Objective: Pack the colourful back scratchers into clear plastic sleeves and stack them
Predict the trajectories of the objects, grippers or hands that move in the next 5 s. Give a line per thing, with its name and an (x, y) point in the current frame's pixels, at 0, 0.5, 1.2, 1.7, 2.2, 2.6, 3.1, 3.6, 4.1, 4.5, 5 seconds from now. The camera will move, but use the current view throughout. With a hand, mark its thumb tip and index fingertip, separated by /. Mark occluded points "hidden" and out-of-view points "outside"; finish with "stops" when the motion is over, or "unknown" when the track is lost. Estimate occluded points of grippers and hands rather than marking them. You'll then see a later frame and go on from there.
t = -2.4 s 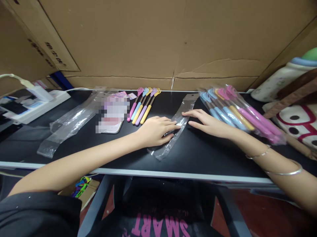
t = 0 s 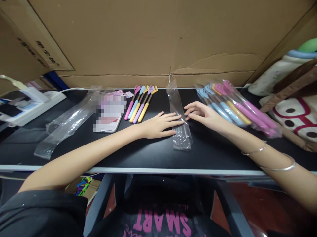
clear plastic sleeve: (179, 118) (178, 121) (189, 124) (182, 89) (156, 100) (152, 102) (152, 107) (154, 110) (158, 100) (151, 96) (152, 108)
yellow back scratcher: (147, 104) (147, 104) (147, 104) (147, 104) (144, 109) (161, 105) (184, 107) (192, 103) (196, 98) (199, 95) (206, 86)
purple back scratcher: (143, 104) (143, 104) (143, 104) (143, 104) (143, 104) (143, 104) (153, 101) (152, 103) (145, 105) (139, 104) (142, 96)
yellow back scratcher: (139, 104) (139, 104) (139, 104) (139, 104) (142, 103) (145, 102) (149, 100) (146, 103) (141, 105) (135, 105) (139, 95)
right hand: (186, 115)/(186, 110) (182, 122)/(182, 118) (195, 108)/(197, 104) (189, 103)/(189, 104) (149, 111)/(143, 110) (162, 112)/(162, 113) (186, 109)/(188, 108) (192, 106)/(190, 101) (197, 101)/(194, 96) (199, 98)/(196, 92) (205, 87)/(204, 84)

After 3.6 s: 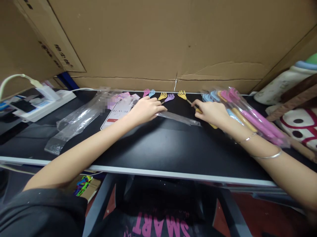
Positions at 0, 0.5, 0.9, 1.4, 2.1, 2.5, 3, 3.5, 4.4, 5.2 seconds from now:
clear plastic sleeve: (159, 113) (163, 103) (157, 100) (158, 111) (153, 114) (152, 114) (151, 113) (152, 115) (151, 115) (158, 119)
yellow back scratcher: (197, 109) (202, 104) (204, 101) (212, 93) (219, 104) (220, 122) (221, 113) (209, 116) (211, 117) (197, 120)
purple back scratcher: (158, 107) (150, 108) (144, 107) (149, 99) stops
yellow back scratcher: (152, 106) (146, 108) (141, 107) (147, 99) stops
left hand: (158, 112)/(164, 110) (156, 102)/(161, 103) (151, 100)/(156, 99) (158, 114)/(160, 107) (154, 118)/(152, 110) (153, 118)/(151, 109) (152, 118)/(152, 110) (154, 119)/(155, 109) (150, 116)/(152, 110) (165, 124)/(166, 113)
right hand: (197, 111)/(194, 106) (202, 106)/(200, 102) (204, 104)/(201, 98) (211, 93)/(210, 90) (211, 103)/(214, 102) (217, 123)/(215, 124) (219, 116)/(217, 116) (200, 119)/(201, 118) (200, 119)/(201, 119) (191, 121)/(193, 120)

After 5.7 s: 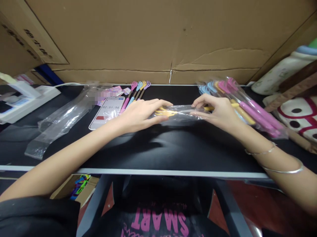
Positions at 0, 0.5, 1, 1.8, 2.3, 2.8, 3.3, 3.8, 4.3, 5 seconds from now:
clear plastic sleeve: (158, 112) (157, 114) (156, 109) (155, 110) (153, 108) (153, 108) (154, 110) (160, 106) (168, 104) (170, 106)
yellow back scratcher: (194, 113) (190, 114) (184, 109) (181, 111) (172, 105) (165, 107) (160, 109) (171, 103) (171, 104) (172, 107)
left hand: (168, 119)/(171, 107) (159, 113)/(162, 107) (157, 109)/(161, 104) (162, 111)/(165, 107) (159, 110)/(161, 105) (161, 109)/(162, 103) (168, 110)/(170, 101) (148, 103)/(148, 104) (150, 99)/(150, 101) (153, 101)/(151, 104)
right hand: (190, 112)/(193, 108) (192, 119)/(193, 112) (194, 113)/(196, 111) (201, 116)/(195, 108) (205, 96)/(199, 100) (196, 100)/(192, 105) (193, 102)/(188, 106) (203, 94)/(202, 100) (202, 94)/(200, 98) (198, 97)/(194, 103)

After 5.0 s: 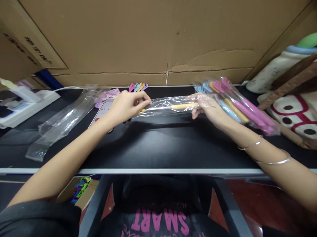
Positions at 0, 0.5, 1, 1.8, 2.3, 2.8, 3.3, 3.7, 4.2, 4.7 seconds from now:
clear plastic sleeve: (166, 107) (164, 112) (164, 105) (173, 94) (171, 102) (169, 117) (168, 115) (170, 114) (168, 112) (168, 111)
yellow back scratcher: (167, 107) (168, 109) (167, 103) (176, 93) (172, 103) (168, 118) (167, 117) (167, 116) (165, 113) (166, 112)
left hand: (149, 102)/(148, 105) (155, 114)/(154, 110) (155, 112)/(151, 113) (160, 102)/(156, 101) (165, 95)/(167, 94) (162, 109)/(168, 106) (172, 140)/(172, 140) (171, 140)/(165, 139) (170, 140)/(164, 135) (167, 134)/(164, 132)
right hand: (192, 97)/(189, 103) (198, 91)/(191, 98) (199, 89)/(195, 95) (206, 84)/(202, 92) (191, 108)/(188, 111) (175, 130)/(175, 131) (177, 131)/(177, 132) (176, 131)/(175, 132) (175, 135)/(174, 138) (175, 131)/(174, 133)

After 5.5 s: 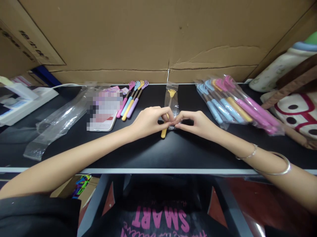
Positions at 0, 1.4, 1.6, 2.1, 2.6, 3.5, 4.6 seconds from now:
left hand: (170, 123)/(170, 122) (161, 120)/(166, 119) stops
right hand: (174, 126)/(175, 126) (180, 138)/(168, 123) (179, 137)/(168, 122) (179, 137)/(167, 123) (179, 137)/(169, 124) (182, 137)/(169, 124) (181, 129)/(172, 126)

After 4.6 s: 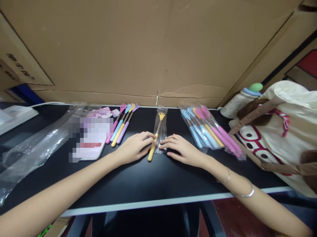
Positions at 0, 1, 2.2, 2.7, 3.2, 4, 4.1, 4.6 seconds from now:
yellow back scratcher: (157, 134) (157, 134) (159, 134) (162, 130) (165, 130) (160, 133) stops
left hand: (150, 146)/(155, 146) (150, 144)/(156, 145) (155, 149)/(162, 143) (157, 151)/(165, 137) (156, 141)/(163, 137) (158, 146)/(168, 145) stops
right hand: (167, 154)/(159, 150) (166, 153)/(160, 147) (165, 151)/(159, 145) (167, 147)/(160, 141) (169, 141)/(158, 141) (166, 141)/(159, 139) stops

